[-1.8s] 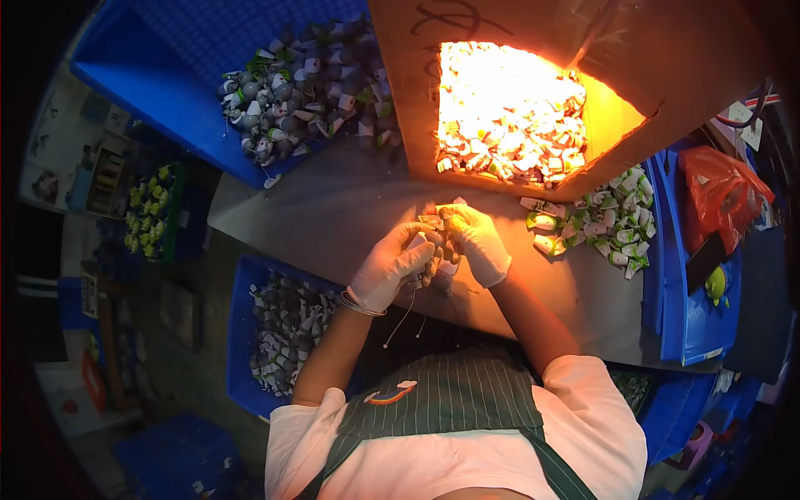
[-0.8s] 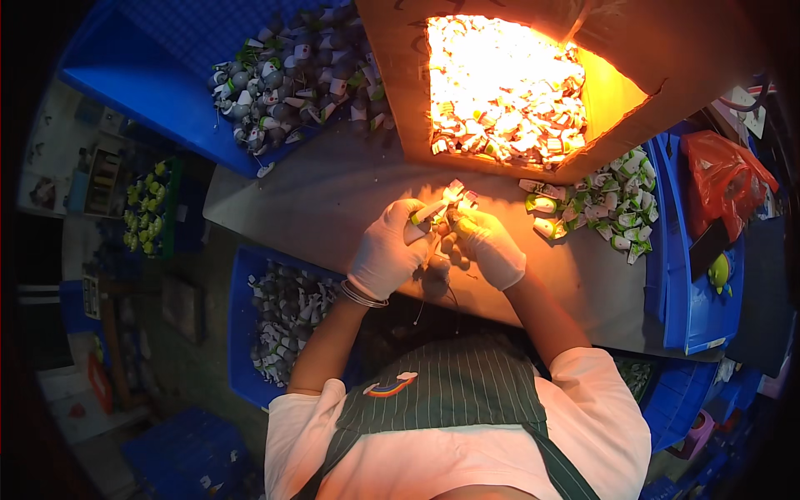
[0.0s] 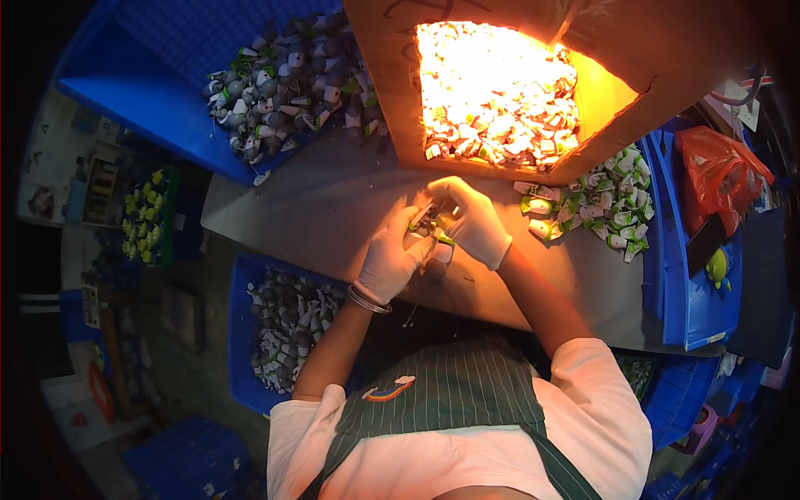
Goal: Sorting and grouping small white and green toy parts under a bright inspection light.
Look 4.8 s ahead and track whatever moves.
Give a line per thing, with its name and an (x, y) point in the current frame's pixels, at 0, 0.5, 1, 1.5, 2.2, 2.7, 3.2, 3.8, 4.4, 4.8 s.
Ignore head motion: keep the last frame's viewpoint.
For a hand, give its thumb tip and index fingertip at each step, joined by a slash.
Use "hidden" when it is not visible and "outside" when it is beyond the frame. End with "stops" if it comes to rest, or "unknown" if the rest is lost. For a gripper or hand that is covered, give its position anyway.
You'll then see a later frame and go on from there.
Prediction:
white and green toy arm with string: (424, 222) (411, 215) (419, 234) (412, 224) (450, 221) (445, 211) (440, 218) (444, 220) (438, 220) (447, 239)
white toy hand piece: hidden hidden hidden (461, 111) (469, 198) (457, 179) (451, 183) (457, 185) (454, 183) (470, 209)
white and green toy arm shell: (544, 229) (544, 229) (544, 229) (544, 229) (544, 229) (537, 231) (506, 236) (474, 246) (458, 236) (448, 246)
left hand: (432, 238)/(423, 213) (424, 228)/(421, 212) (430, 240)/(428, 221) (431, 230)/(432, 221) (457, 240)/(446, 205) (448, 234)/(441, 218) (450, 244)/(442, 219) (453, 249)/(445, 223) (444, 241)/(435, 209) (454, 258)/(448, 227)
right hand: (432, 217)/(434, 204) (444, 154)/(445, 147) (447, 60)/(459, 65) (463, 124)/(463, 131) (458, 206)/(452, 195) (534, 230)/(539, 220) (501, 235)/(502, 225) (463, 226)/(459, 226) (444, 228)/(445, 209) (435, 238)/(442, 212)

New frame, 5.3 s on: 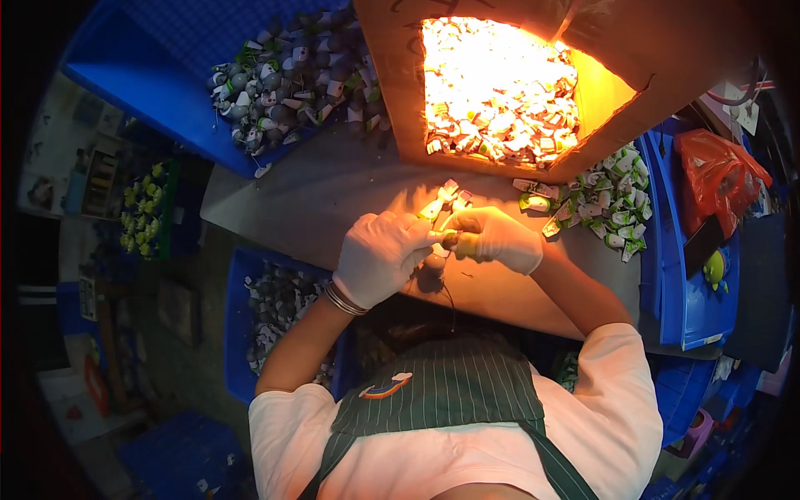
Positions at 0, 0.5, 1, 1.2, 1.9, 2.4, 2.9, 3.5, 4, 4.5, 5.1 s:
white and green toy arm with string: (435, 236) (394, 201) (434, 203) stops
white and green toy arm with string: hidden hidden hidden hidden (419, 215) (424, 222) (419, 221) (428, 219) (428, 219) (403, 213) (419, 222)
white toy hand piece: (436, 188) (407, 178) (438, 187) stops
left hand: (428, 246)/(427, 231) (407, 206)/(402, 192) (409, 171)/(399, 162) (340, 118)/(324, 107) (425, 222)/(431, 211) (425, 236)/(414, 196) (419, 231)/(422, 211) (432, 236)/(426, 212) (440, 234)/(429, 209) (418, 223)/(410, 204) (436, 229)/(434, 213)
right hand: (447, 238)/(449, 253) (452, 255)/(452, 220) (481, 225)/(487, 212) (460, 217)/(467, 203) (425, 193)/(421, 191) (434, 215)/(431, 215) (435, 221)/(421, 224) (445, 215)/(437, 217) (441, 207)/(444, 196) (468, 130)/(469, 135) (481, 121)/(478, 112)

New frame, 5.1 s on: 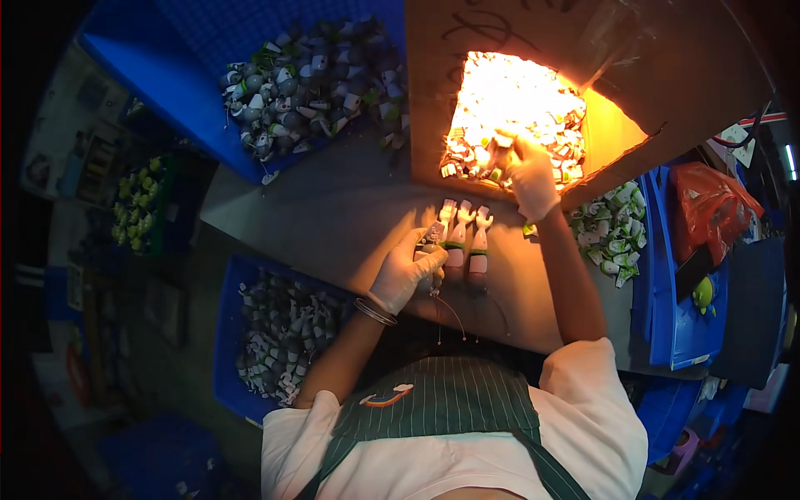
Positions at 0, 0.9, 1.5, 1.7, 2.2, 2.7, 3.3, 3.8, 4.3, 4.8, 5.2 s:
white and green toy arm with string: (429, 242) (453, 232) (471, 245) (455, 233) (458, 235) (464, 244) (455, 259) (433, 300) (453, 224) (451, 232) (451, 232)
white toy hand piece: (504, 140) (473, 213) (490, 223) (467, 211) (469, 209) (487, 216) (478, 260) (472, 230) (468, 206) stops
white and green toy arm shell: (538, 229) (538, 229) (538, 229) (530, 230) (529, 234) (485, 252) hidden hidden hidden hidden hidden
left hand: (445, 251)/(443, 235) (463, 248)/(458, 234) (468, 263)/(461, 236) (461, 254)/(455, 236) (464, 263)/(457, 238) (466, 263)/(461, 226) (448, 267)/(446, 249) (451, 276)/(455, 295) (459, 222)/(448, 203) (369, 94)/(359, 83) (372, 144)/(363, 125)
right hand: (495, 148)/(491, 139) (470, 219)/(465, 203) (481, 237)/(487, 213) (531, 237)/(532, 225) (526, 232)/(531, 227) (471, 243)/(469, 228) (497, 215)/(461, 256) (465, 273)/(468, 270) (497, 231)/(503, 214) (512, 242)/(508, 225) (489, 236)/(490, 223)

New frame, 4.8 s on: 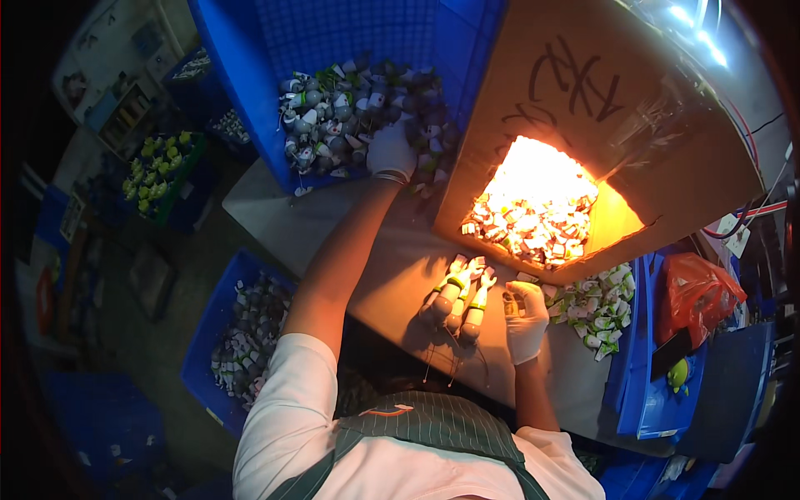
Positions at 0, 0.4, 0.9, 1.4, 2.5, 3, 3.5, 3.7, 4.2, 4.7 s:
white and green toy arm with string: hidden (396, 174) (453, 290) (449, 290) (444, 283) (447, 283) (437, 267) (432, 274) (440, 290) (461, 289)
white toy hand piece: hidden hidden hidden hidden hidden hidden hidden hidden (531, 232) (488, 273)
left hand: (413, 139)/(406, 127) (410, 186)/(404, 167) (449, 287)/(456, 281) (461, 301)/(455, 276) (442, 296)/(444, 274) (454, 299)/(450, 274) (445, 283)/(444, 265) (439, 287)/(438, 269) (446, 302)/(446, 291) (469, 309)/(466, 290)
right hand: (510, 301)/(510, 286) (492, 292)/(495, 280) (491, 260)/(477, 247) (477, 283)/(467, 280) (460, 287)/(461, 278) (458, 280)/(463, 268) (498, 211)/(505, 217) (482, 186)/(483, 187) (520, 240)/(520, 235) (482, 279)/(480, 267)

